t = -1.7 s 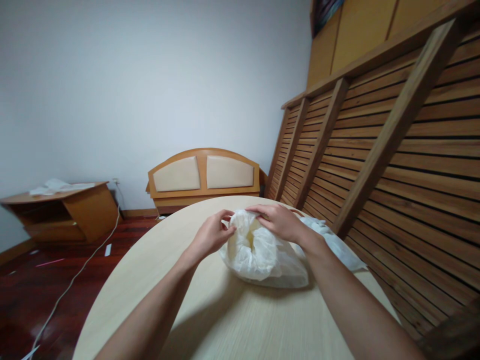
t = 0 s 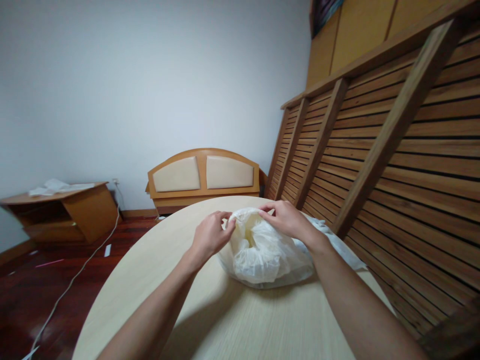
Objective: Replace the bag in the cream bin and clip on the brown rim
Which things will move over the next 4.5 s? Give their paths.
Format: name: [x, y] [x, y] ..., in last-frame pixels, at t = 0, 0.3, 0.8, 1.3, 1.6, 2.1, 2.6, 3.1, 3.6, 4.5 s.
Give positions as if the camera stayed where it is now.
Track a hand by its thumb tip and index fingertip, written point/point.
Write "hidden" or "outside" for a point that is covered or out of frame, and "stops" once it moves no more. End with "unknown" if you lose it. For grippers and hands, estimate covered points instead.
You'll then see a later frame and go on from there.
white plastic bin liner: [258, 252] [255, 251] [250, 249] [243, 253] [243, 255] [245, 255] [243, 259] [241, 263] [244, 266] [248, 267]
small cream bin: [251, 247] [250, 247] [247, 246] [243, 248] [243, 249] [244, 249] [242, 251] [240, 251] [242, 252] [244, 253]
left hand: [235, 219]/[235, 218] [241, 222]/[243, 211] [236, 217]/[234, 220] [229, 216]/[227, 221] [234, 218]/[231, 222] [239, 221]/[237, 213] [235, 218]/[236, 215] [232, 216]/[232, 208] [227, 218]/[230, 217] [231, 219]/[231, 220]
right hand: [258, 211]/[255, 213] [251, 214]/[246, 213] [250, 219]/[251, 211] [266, 232]/[261, 242] [253, 221]/[247, 212] [247, 215]/[241, 212] [245, 229]/[241, 208] [257, 226]/[242, 220] [253, 226]/[247, 211] [249, 223]/[247, 218]

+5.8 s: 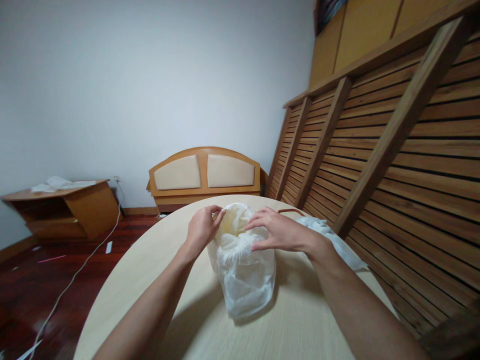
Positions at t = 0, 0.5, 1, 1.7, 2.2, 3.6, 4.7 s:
white plastic bin liner: [244, 262] [240, 252] [242, 244] [243, 243] [245, 243] stops
small cream bin: [240, 247] [240, 241] [242, 240] [244, 239] stops
left hand: [224, 211]/[224, 213] [232, 210]/[229, 201] [238, 231]/[242, 226] [241, 232]/[241, 226] [238, 233]/[238, 227] [241, 233]/[241, 227] [239, 231]/[238, 230]
right hand: [251, 250]/[243, 232] [252, 234]/[248, 232] [256, 229]/[255, 227] [259, 227]/[255, 226] [258, 229]/[253, 226] [262, 224]/[254, 226] [263, 215]/[259, 213]

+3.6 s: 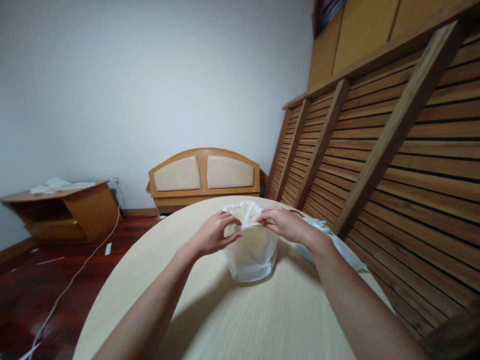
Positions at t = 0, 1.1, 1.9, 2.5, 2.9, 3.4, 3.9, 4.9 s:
white plastic bin liner: [250, 243] [249, 245] [259, 249] [254, 256] [254, 261] [257, 264] [254, 265] [255, 274]
small cream bin: [248, 239] [247, 240] [258, 247] [253, 249] [253, 251] [255, 252] [251, 252] [246, 252]
left hand: [241, 234]/[242, 228] [239, 232]/[239, 232] [253, 253]/[252, 254] [238, 224]/[242, 217] [231, 225]/[235, 221] [239, 223]/[237, 213] [235, 222]/[235, 224] [238, 225]/[236, 228]
right hand: [262, 225]/[254, 227] [263, 216]/[259, 214] [262, 212]/[259, 209] [253, 219]/[249, 218] [260, 218]/[260, 220] [261, 217]/[261, 220] [256, 219]/[252, 214] [244, 259]/[246, 251]

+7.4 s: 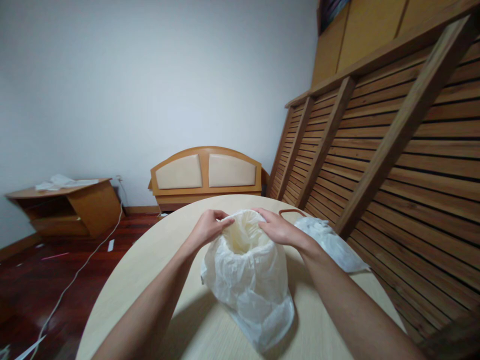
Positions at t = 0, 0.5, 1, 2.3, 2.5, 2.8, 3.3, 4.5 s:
white plastic bin liner: [249, 272] [249, 261] [246, 257] [242, 238] stops
small cream bin: [247, 261] [248, 253] [244, 251] [241, 238] stops
left hand: [235, 219]/[232, 225] [231, 225]/[222, 205] [237, 257]/[213, 223] [239, 274]/[241, 250] [241, 280]/[242, 269] [241, 275]/[240, 276] [245, 285]/[244, 283] [245, 277]/[247, 267]
right hand: [259, 224]/[245, 212] [258, 216]/[251, 207] [255, 242]/[267, 209] [266, 267]/[263, 236] [266, 268]/[268, 263] [262, 271]/[259, 273] [272, 274]/[273, 276] [267, 281]/[263, 280]

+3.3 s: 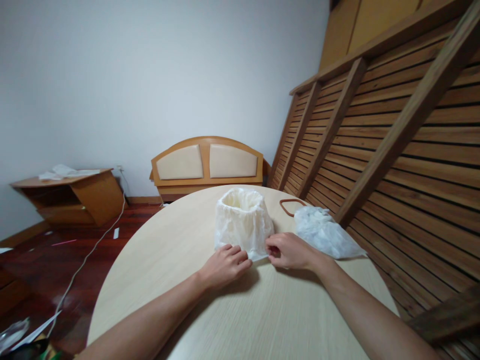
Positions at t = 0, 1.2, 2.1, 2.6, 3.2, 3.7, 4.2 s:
left hand: [247, 266]/[246, 264] [247, 258]/[249, 250] [233, 245]/[235, 243] [224, 236]/[221, 237] [223, 237]/[219, 242] [228, 239]/[221, 243] [225, 231]/[214, 210]
right hand: [273, 256]/[274, 258] [268, 263]/[265, 262] [270, 244]/[270, 242] [272, 246]/[272, 247] [274, 249]/[278, 247] [279, 243]/[279, 243] [280, 239]/[271, 228]

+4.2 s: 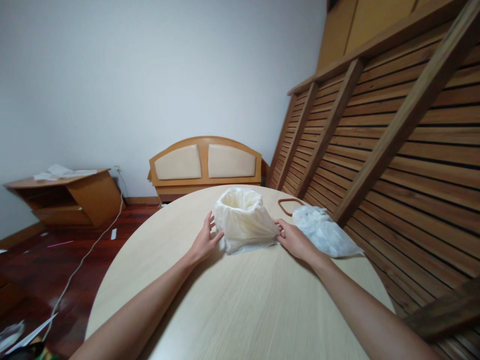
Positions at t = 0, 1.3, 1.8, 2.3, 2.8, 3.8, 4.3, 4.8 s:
white plastic bin liner: [244, 221] [245, 232] [245, 232] [243, 230] [244, 231] stops
small cream bin: [241, 220] [245, 228] stops
left hand: [223, 230]/[212, 210] [235, 236]/[223, 212] [236, 244]/[222, 217] [239, 249]/[218, 219] [244, 250]/[212, 216] [234, 240]/[220, 217] [230, 234]/[220, 217] [227, 223]/[222, 202]
right hand: [279, 238]/[270, 227] [248, 241]/[269, 206] [248, 243]/[269, 206] [250, 252]/[250, 227] [249, 258]/[253, 223] [260, 239]/[272, 205] [260, 227]/[265, 205] [267, 219]/[264, 207]

